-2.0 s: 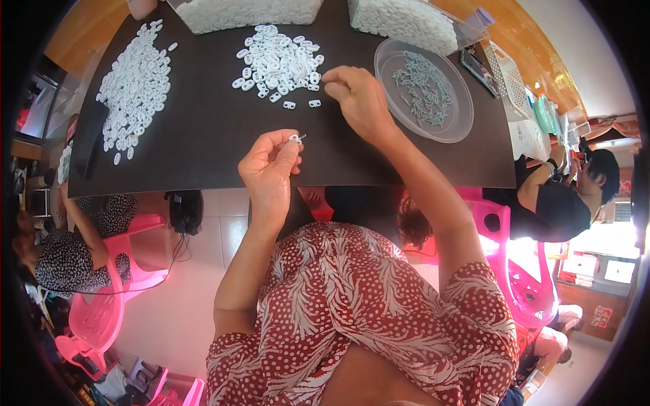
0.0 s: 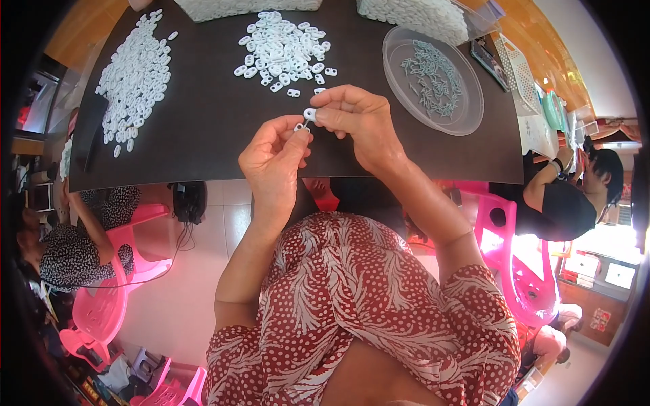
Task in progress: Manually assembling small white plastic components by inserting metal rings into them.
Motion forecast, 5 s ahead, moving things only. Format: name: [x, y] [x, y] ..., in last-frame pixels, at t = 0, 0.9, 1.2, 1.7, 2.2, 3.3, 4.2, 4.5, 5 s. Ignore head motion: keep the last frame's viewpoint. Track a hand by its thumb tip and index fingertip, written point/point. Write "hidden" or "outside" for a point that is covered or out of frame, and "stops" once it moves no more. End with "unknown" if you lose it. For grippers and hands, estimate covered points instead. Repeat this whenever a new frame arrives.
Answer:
white two-hole plastic insert with spring: [301, 128] [297, 130] [297, 133] [297, 136] [297, 135] [302, 135] [309, 136] [308, 138] [304, 143]
white oval plastic shell: [311, 115] [306, 117] [308, 118] [305, 122] [305, 124] [305, 128] [307, 127] [306, 130] [302, 135]
left hand: [303, 131]/[301, 118] [296, 130]/[298, 121] [297, 136]/[297, 124] [299, 137]/[298, 127] [302, 138]/[295, 119] [304, 136]/[300, 118] [300, 132]/[299, 118] [296, 134]/[296, 120] [291, 140]/[293, 129]
right hand: [322, 112]/[318, 106] [315, 113]/[308, 111] [315, 115]/[308, 111] [310, 119]/[305, 114] [314, 121]/[308, 116] [316, 132]/[309, 121] [316, 142]/[316, 121] [312, 142]/[314, 123] [307, 145]/[310, 126]

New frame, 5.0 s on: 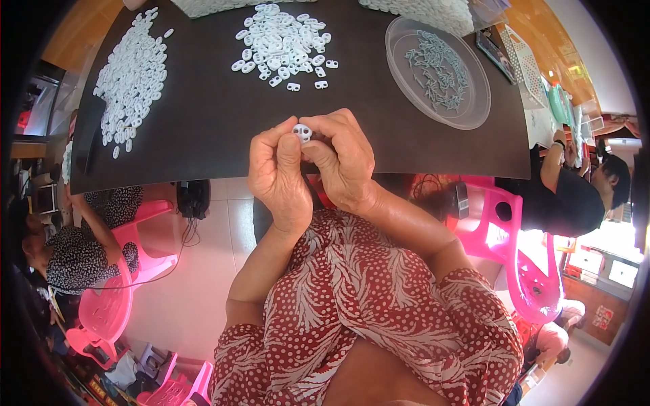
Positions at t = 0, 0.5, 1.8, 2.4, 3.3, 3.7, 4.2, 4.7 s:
white oval plastic shell: [302, 131] [305, 133] outside hidden hidden hidden hidden hidden
white two-hole plastic insert: [294, 86] [294, 86] hidden [303, 103] [314, 125] [314, 128] [313, 132] [320, 136]
left hand: [290, 137]/[293, 124] [288, 139]/[294, 131] [280, 98]/[286, 94] [301, 102]/[298, 96] [306, 114]/[302, 105] [310, 127]/[305, 114] [312, 130]/[310, 121] [316, 131]/[315, 126]
right hand: [307, 141]/[310, 121] [306, 137]/[312, 123] outside [329, 95]/[324, 85] [404, 86]/[403, 80] [417, 77]/[420, 76] [424, 71]/[425, 67] [421, 72]/[421, 66]

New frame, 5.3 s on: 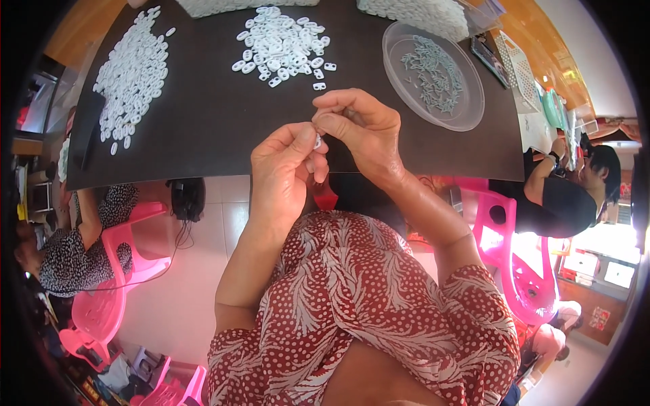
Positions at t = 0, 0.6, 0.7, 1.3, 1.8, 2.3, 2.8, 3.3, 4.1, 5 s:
white two-hole plastic insert: [316, 141] [312, 141] [308, 140] [300, 140] [298, 142] [298, 142] [296, 143] [294, 137] [284, 137] [284, 135]
small metal spring: hidden hidden hidden [308, 139] [306, 139] hidden hidden hidden [289, 131] [289, 129]
white two-hole plastic insert: hidden hidden hidden hidden hidden hidden hidden hidden [276, 89] [288, 100]
left hand: [307, 127]/[318, 132] [307, 136]/[313, 129] [306, 139]/[308, 126] [301, 141]/[298, 124] [299, 143]/[296, 127] [298, 143]/[295, 128] [296, 145]/[294, 130] [296, 138]/[291, 126] [282, 136]/[279, 122] unknown
right hand: [325, 118]/[321, 106] [326, 124]/[325, 123] [326, 125]/[324, 125] [317, 135]/[317, 133] [316, 135]/[317, 134] [315, 135]/[314, 136] [311, 138]/[313, 139] [306, 131]/[306, 135] [288, 80]/[285, 75] [301, 92]/[302, 86]

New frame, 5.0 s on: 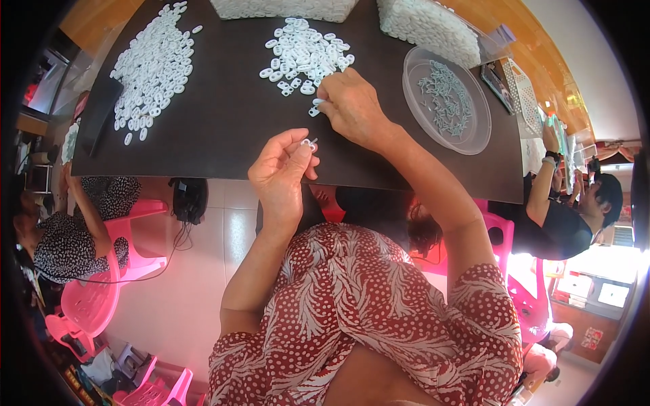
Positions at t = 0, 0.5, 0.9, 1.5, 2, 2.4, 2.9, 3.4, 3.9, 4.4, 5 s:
white two-hole plastic insert: [308, 144] [308, 143] [317, 146] [313, 147] [313, 148] [314, 148] [319, 150] [321, 154] [320, 154] [320, 157] [316, 160]
white oval plastic shell: [319, 101] [330, 122] [324, 132] [327, 133] [321, 138] [318, 141] [319, 140] [322, 145] [319, 145] [318, 151] [315, 152]
right hand: [325, 105]/[327, 99] [333, 114]/[329, 118] [328, 127]/[321, 130] [335, 135]/[326, 128] [331, 138]/[329, 132] [328, 147]/[328, 137] [325, 158]/[327, 136] [326, 161]/[330, 141] [325, 162]/[327, 141] [326, 160]/[327, 142] [321, 165]/[323, 146]

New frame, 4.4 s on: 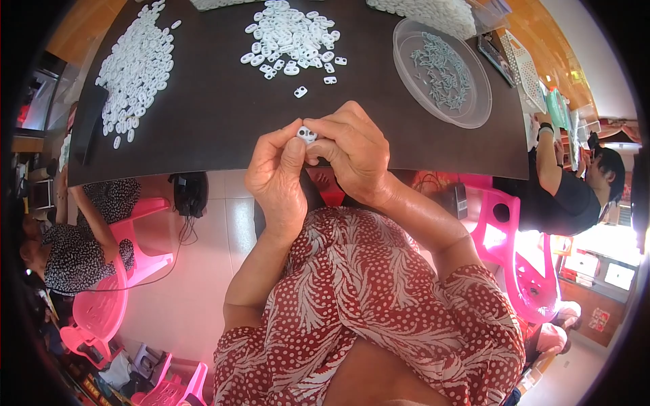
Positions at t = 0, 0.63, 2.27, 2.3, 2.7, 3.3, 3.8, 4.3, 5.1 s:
white oval plastic shell: [306, 133] [302, 135] [348, 96] [361, 85] outside hidden hidden hidden hidden
white two-hole plastic insert: [301, 91] [301, 91] [301, 91] [301, 91] [303, 95] [308, 100] [311, 105] [320, 110] [318, 126]
left hand: [298, 141]/[300, 125] [291, 143]/[295, 125] [298, 110]/[302, 95] [296, 108]/[300, 92] [298, 94]/[298, 94] [299, 104]/[302, 102] [307, 99]/[309, 99] [320, 107]/[319, 101] [321, 128]/[311, 108]
right hand: [315, 142]/[314, 123] [310, 148]/[309, 127] [354, 99]/[356, 88] [368, 87]/[369, 76] outside [421, 67]/[421, 62] [415, 74]/[418, 73] [398, 81]/[395, 74] [333, 126]/[331, 114]

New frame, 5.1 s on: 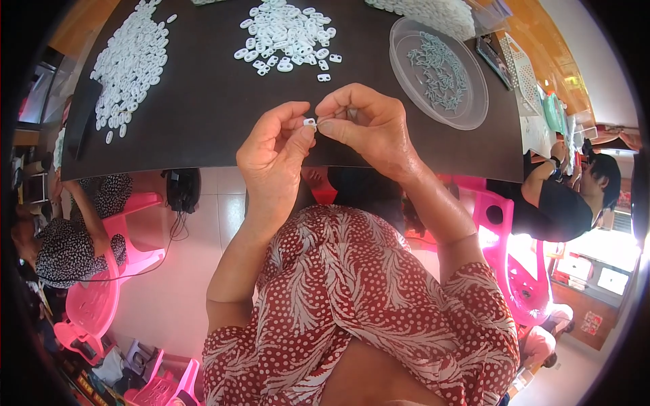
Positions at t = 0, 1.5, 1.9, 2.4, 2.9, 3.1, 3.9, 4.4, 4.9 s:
white two-hole plastic insert: [310, 124] [272, 115] [269, 117] [274, 112] [279, 112] [280, 115] [283, 116] [283, 120] [289, 125]
small metal spring: [317, 122] [280, 110] [277, 113] [281, 107] [285, 107] [285, 109] hidden hidden hidden
white oval plastic shell: [284, 65] [286, 65] [285, 76] [295, 79] [289, 98] [288, 99] [283, 107] [281, 111] [288, 116]
left hand: [312, 126]/[303, 105] [274, 116]/[271, 102] [269, 118]/[268, 104] [273, 112]/[272, 101] [273, 110]/[275, 102] [274, 112]/[275, 105] [277, 115]/[278, 110] [272, 115]/[269, 105] [277, 122]/[278, 105]
right hand: [325, 124]/[323, 112] [297, 73]/[295, 65] [301, 77]/[297, 75] [306, 74]/[301, 73] [302, 94]/[298, 91] [301, 97]/[298, 93] [297, 109]/[295, 102] [293, 129]/[290, 107] [296, 129]/[297, 109]

